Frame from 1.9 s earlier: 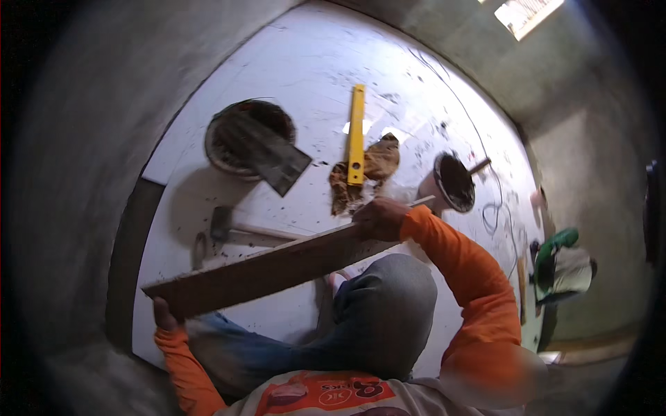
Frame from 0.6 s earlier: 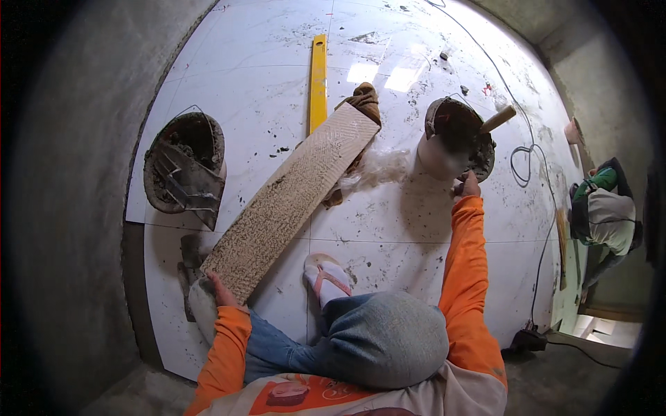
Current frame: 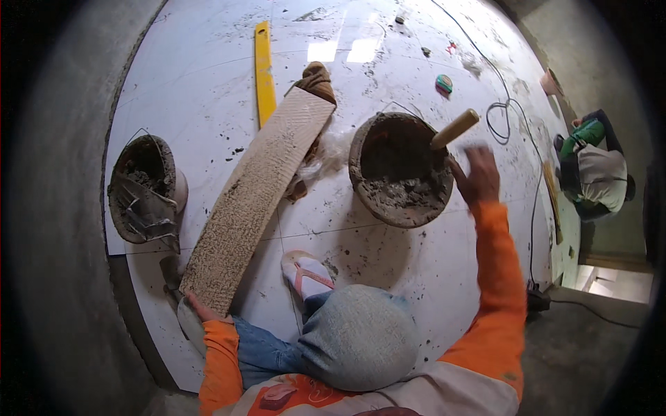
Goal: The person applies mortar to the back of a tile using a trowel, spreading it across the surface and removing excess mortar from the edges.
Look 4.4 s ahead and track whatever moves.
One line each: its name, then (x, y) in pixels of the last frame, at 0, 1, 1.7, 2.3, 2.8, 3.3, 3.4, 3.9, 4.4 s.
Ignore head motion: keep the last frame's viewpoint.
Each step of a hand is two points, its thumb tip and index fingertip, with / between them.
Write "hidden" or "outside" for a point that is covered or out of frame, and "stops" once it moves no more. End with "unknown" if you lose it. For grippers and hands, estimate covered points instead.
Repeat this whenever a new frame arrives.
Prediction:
long rectangular tile: (253, 194) (262, 181) stops
pinkish-red mortar bucket: (401, 170) (401, 170) (402, 172) (391, 180) (399, 207) (404, 211) (403, 206) (398, 188) (393, 183)
wooden-handled pointed trowel: (435, 146) (440, 128) (450, 193) (436, 146) (395, 260) (386, 235) (404, 214) (436, 218) (407, 165)
left hand: (187, 295)/(191, 293) (329, 151)/(331, 155) (374, 131)/(357, 149) (366, 155)/(351, 178) (350, 192)/(344, 208) (346, 200)/(347, 219) (345, 202)/(349, 218) (341, 179)/(350, 197) (346, 170)/(348, 192)
right hand: (452, 159)/(464, 153) (481, 143)/(473, 129) (472, 211)/(488, 207) (477, 173)/(472, 156) (407, 274)/(411, 280) (414, 247)/(391, 250) (439, 236)/(411, 232) (453, 244)/(455, 247) (433, 182)/(432, 176)

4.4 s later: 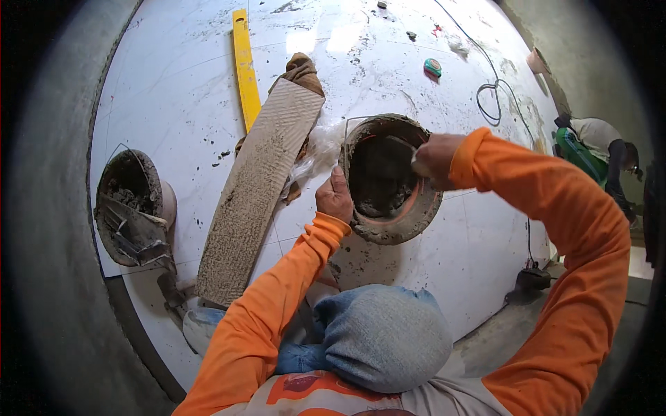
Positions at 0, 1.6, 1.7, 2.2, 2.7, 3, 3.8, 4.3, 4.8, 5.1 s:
long rectangular tile: (253, 185) (253, 185) (253, 185) (253, 185) (253, 185) (253, 185) (253, 185) (257, 197) (251, 206) (252, 210)
pinkish-red mortar bucket: (390, 179) (386, 188) (387, 190) (379, 191) (379, 191) (410, 195) (382, 173) stops
wooden-handled pointed trowel: (404, 158) (381, 219) (382, 218) (396, 207) (403, 191) (452, 214) (236, 244) (245, 259) (265, 262) (283, 249)
left hand: (339, 168)/(342, 190) (323, 181)/(331, 180) (326, 174)/(331, 176) (264, 296)/(258, 286) (292, 266)/(292, 255) (366, 216)/(373, 213) (206, 304)/(211, 304) (219, 284)/(223, 285) (227, 301)/(220, 298) (224, 305)/(219, 304)
right hand: (432, 174)/(430, 168) (410, 251)/(403, 233) (412, 254)/(406, 243) (431, 264)/(419, 253) (401, 254)/(394, 242) (443, 283)/(437, 261) (289, 259)/(285, 235) (291, 266)/(288, 249) (320, 275)/(313, 255) (344, 269)/(333, 248)

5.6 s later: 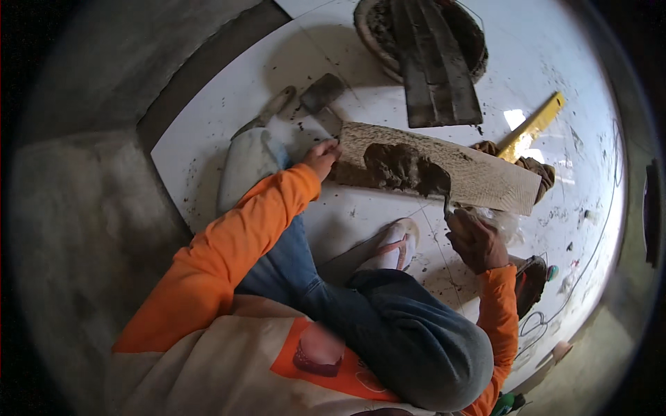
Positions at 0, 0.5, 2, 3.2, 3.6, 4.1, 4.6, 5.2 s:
long rectangular tile: (442, 171) (444, 169) (447, 172) (458, 186) (456, 183) (445, 181) stops
wooden-handled pointed trowel: (429, 179) (415, 174) (462, 189) (499, 208) (461, 277) (406, 199) (424, 190) (411, 175)
left hand: (338, 151)/(338, 144) (348, 149)/(348, 150) (335, 144)/(334, 142) (332, 147)/(328, 153) (332, 148)/(328, 153) (340, 153)/(347, 156) (348, 159)/(352, 165) (349, 172)/(349, 174)
right hand: (451, 238)/(456, 216) (454, 227)/(457, 203) (473, 245)/(485, 231) (486, 254)/(469, 242) (449, 318)/(440, 309) (428, 267)/(435, 248) (465, 237)/(466, 220) (459, 206)/(457, 208)

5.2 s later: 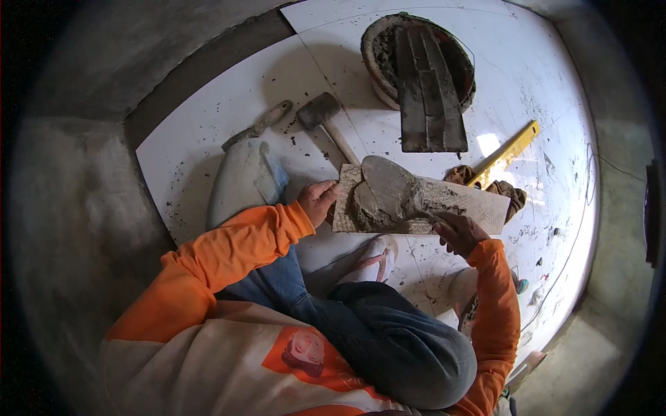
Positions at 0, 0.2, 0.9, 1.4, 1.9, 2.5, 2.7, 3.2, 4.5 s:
wooden-handled pointed trowel: (395, 194) (399, 193) (405, 225) (398, 204) (384, 220) (376, 227) (377, 227) (381, 250) (390, 231)
left hand: (340, 188)/(337, 190) (338, 188)/(333, 192) (338, 184)/(332, 194) (339, 188)/(338, 187) (342, 181)/(348, 187) (344, 183)/(345, 184) stops
right hand: (439, 224)/(437, 226) (440, 223)/(442, 239) (438, 269)/(445, 255) (430, 246)/(430, 246) (415, 262)/(415, 264) (405, 270)/(409, 273) (407, 274)/(411, 278) (414, 288)/(418, 284) (431, 275)/(435, 262)

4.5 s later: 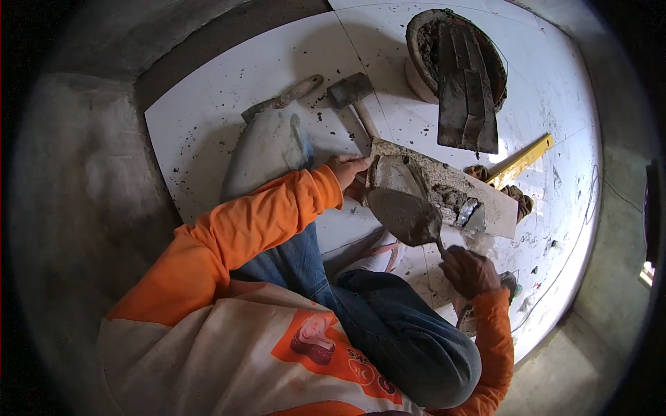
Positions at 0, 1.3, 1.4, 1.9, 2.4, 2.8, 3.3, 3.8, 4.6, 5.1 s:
long rectangular tile: (445, 191) (449, 194) (452, 198) (451, 198) (453, 200) (452, 201) (451, 204) (448, 204) stops
wooden-handled pointed trowel: (411, 219) (453, 191) (437, 194) (438, 184) (470, 194) (507, 198) (414, 204) (404, 221) (469, 214) (496, 194)
left hand: (369, 159)/(373, 163) (364, 175)/(371, 172) (367, 176)/(374, 173) (360, 177)/(370, 169) (358, 178)/(368, 171) (361, 175)/(369, 170) (357, 177)/(366, 169) (350, 171)/(357, 166) (357, 180)/(362, 174) (354, 180)/(357, 172)
right hand: (446, 267)/(451, 256) (475, 234)/(471, 248) (451, 251)/(456, 246) (453, 228)/(455, 226) (485, 223)/(477, 240) (504, 227)/(495, 237) (416, 256)/(419, 250) (417, 280)/(424, 267) (466, 249)/(462, 257) (496, 217)/(483, 230)

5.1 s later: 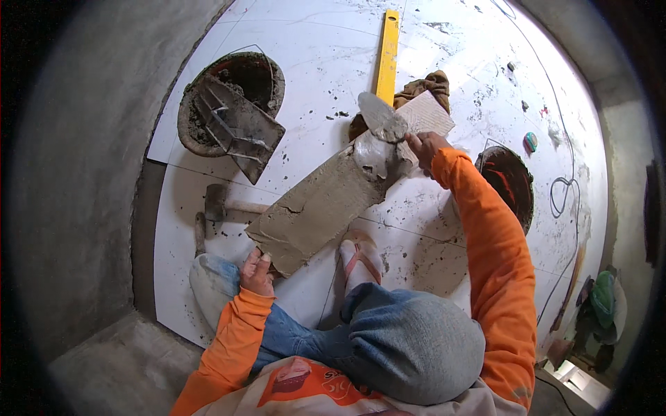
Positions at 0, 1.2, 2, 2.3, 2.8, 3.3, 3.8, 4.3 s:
long rectangular tile: (352, 179) (354, 179) (354, 179) (351, 179) (350, 182) (355, 180) (332, 196) (323, 211)
wooden-handled pointed trowel: (385, 121) (386, 190) (410, 176) (415, 215) (339, 188) (404, 138) (378, 162) (389, 171)
left hand: (265, 255)/(269, 245) (259, 256)/(264, 245) (256, 259)/(258, 250) (256, 258)/(257, 250) (262, 259)/(263, 251) (266, 260)/(265, 253) (232, 273)/(235, 263) (228, 302)/(225, 284)
right hand: (406, 135)/(417, 155) (417, 239)/(421, 227) (429, 214)/(431, 220) (444, 256)/(440, 262) (374, 217)/(385, 208) (427, 158)/(439, 163) (405, 186)/(404, 202) (417, 206)/(423, 206)

